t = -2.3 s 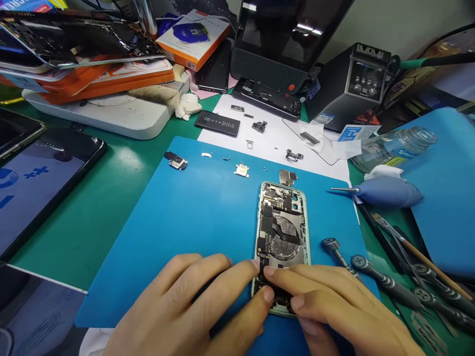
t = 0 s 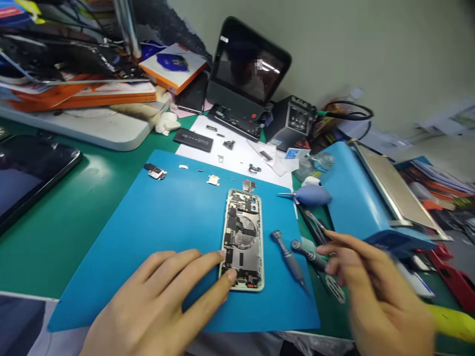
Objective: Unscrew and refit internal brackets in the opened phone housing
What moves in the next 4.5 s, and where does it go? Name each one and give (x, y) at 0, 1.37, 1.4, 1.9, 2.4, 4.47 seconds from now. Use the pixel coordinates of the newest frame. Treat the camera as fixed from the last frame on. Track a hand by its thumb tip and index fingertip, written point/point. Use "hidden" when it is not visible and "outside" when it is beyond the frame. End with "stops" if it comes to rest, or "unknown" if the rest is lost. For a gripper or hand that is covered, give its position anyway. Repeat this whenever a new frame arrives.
dark precision screwdriver: hidden (425, 307) (444, 306) (298, 184) (355, 204) (291, 267)
left hand: (204, 297)/(234, 277) (205, 271)/(160, 304) (205, 271)/(160, 304) (197, 265)/(167, 301) (203, 268)/(183, 293) (223, 297)/(230, 280)
right hand: (338, 248)/(328, 235) (388, 287)/(366, 271) (391, 286)/(373, 269) (282, 181)/(270, 175) (317, 193)/(315, 170) (252, 256)/(284, 237)

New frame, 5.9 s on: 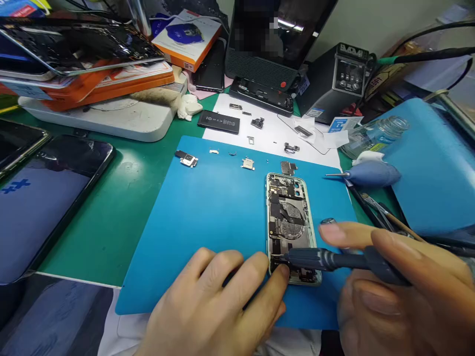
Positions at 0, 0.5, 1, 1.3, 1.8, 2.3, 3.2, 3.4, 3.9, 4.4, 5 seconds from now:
dark precision screwdriver: hidden (350, 270) (342, 265) (342, 268) (404, 252) (464, 236) (396, 190) (370, 236) (341, 241) (343, 245) (323, 240)
left hand: (278, 288)/(287, 267) (281, 289)/(286, 271) (282, 290)/(289, 268) (280, 286)/(290, 268) (280, 287)/(288, 267) (277, 281)/(292, 268) (270, 284)/(296, 277) (262, 281)/(287, 256) (271, 256)/(299, 245) (266, 256)/(299, 250) (264, 250)/(288, 246)

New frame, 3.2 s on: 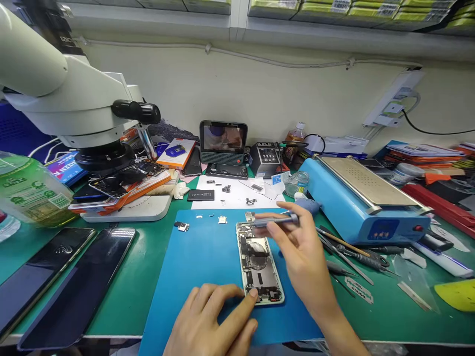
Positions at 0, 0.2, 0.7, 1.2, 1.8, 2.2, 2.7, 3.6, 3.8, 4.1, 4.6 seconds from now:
dark precision screwdriver: (272, 221) (267, 246) (257, 253) (261, 255) (258, 257) (290, 254) (282, 273) (274, 268) (274, 270) (273, 268) (266, 272)
left hand: (241, 304)/(254, 291) (224, 290)/(234, 270) (229, 275)/(238, 261) (228, 277)/(237, 263) (227, 274)/(235, 265) (229, 272)/(241, 263) (229, 273)/(240, 280) (229, 274)/(238, 283) stops
right hand: (265, 216)/(269, 206) (274, 238)/(271, 217) (259, 251)/(263, 224) (256, 256)/(264, 230) (249, 260)/(260, 234) (288, 247)/(301, 223) (272, 277)/(274, 253) (264, 279)/(269, 248) (275, 278)/(275, 251) (277, 276)/(276, 250) (272, 272)/(264, 254)

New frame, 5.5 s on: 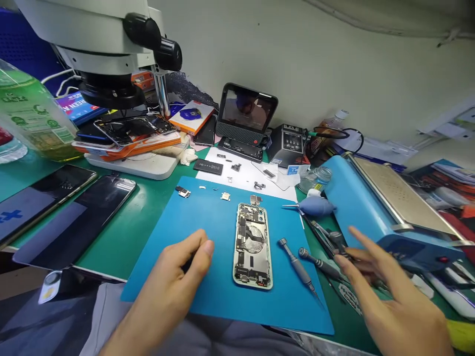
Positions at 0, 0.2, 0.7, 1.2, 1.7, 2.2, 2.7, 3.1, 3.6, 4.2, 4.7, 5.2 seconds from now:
dark precision screwdriver: (355, 262) (351, 263) (343, 263) (335, 264) stops
silver-grey precision screwdriver: (325, 267) (325, 267) (324, 264) (280, 249) (272, 252) (268, 252) (264, 255) (277, 259) (296, 279) (268, 271) (270, 272) (266, 275)
left hand: (209, 239)/(192, 271) (207, 234)/(202, 263) (224, 253)/(232, 257) (227, 255)/(234, 260) (228, 260)/(235, 259) (231, 263)/(235, 261) (229, 267)/(233, 268) (226, 259)/(224, 261) (197, 237)/(195, 270) (202, 240)/(201, 272) stops
right hand: (337, 254)/(358, 227) (333, 261)/(330, 244) (321, 268)/(316, 252) (297, 242)/(305, 219) (283, 242)/(290, 220) (281, 241)/(283, 220) (278, 242)/(280, 222) (297, 238)/(304, 221) (283, 267)/(352, 254) (261, 260)/(264, 241) (257, 260)/(254, 261) (262, 270)/(269, 247)

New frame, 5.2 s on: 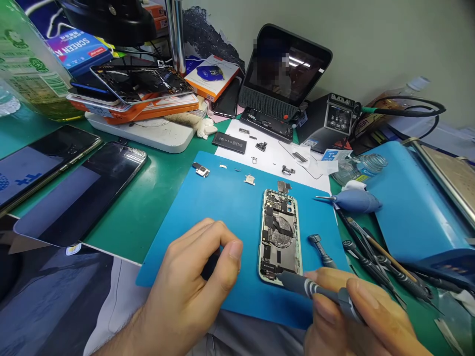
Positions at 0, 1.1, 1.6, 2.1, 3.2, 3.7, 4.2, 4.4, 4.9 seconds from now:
silver-grey precision screwdriver: (315, 289) (411, 297) (364, 266) (360, 265) (375, 271) (362, 263) (351, 256) (367, 266) (360, 267)
small black and silver phone module: (201, 170) (201, 170) (201, 170) (205, 169) (229, 208) (230, 209) (230, 209) (233, 215) (276, 266)
left hand: (236, 237)/(230, 274) (242, 235)/(233, 269) (258, 274)/(232, 271) (213, 175)/(212, 157) (237, 204)/(237, 186) (227, 190)/(226, 174) (232, 212)/(238, 203) (241, 219)/(246, 215) (291, 282)/(294, 272)
right hand: (304, 278)/(344, 268) (388, 267)/(390, 230) (360, 266)/(351, 234) (382, 285)/(343, 236) (395, 287)/(358, 244) unknown

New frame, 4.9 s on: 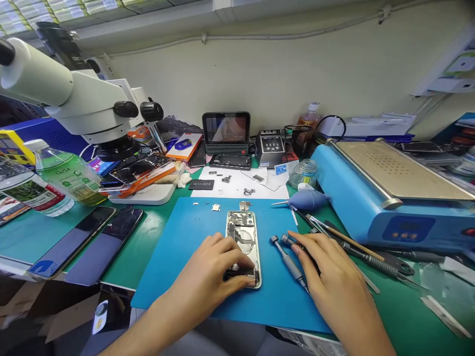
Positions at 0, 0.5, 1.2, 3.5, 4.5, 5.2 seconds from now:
silver-grey precision screwdriver: (301, 251) (302, 251) (310, 248) (210, 208) (255, 256) (254, 256)
left hand: (254, 281)/(254, 271) (251, 273)/(257, 271) (236, 284)/(258, 281) (265, 309)/(259, 265) (240, 290)/(248, 276) (236, 289)/(249, 277)
right hand: (297, 244)/(289, 234) (296, 244)/(288, 234) (303, 244)/(293, 232) (211, 206)/(214, 200) (252, 242)/(262, 221) (252, 245)/(261, 221)

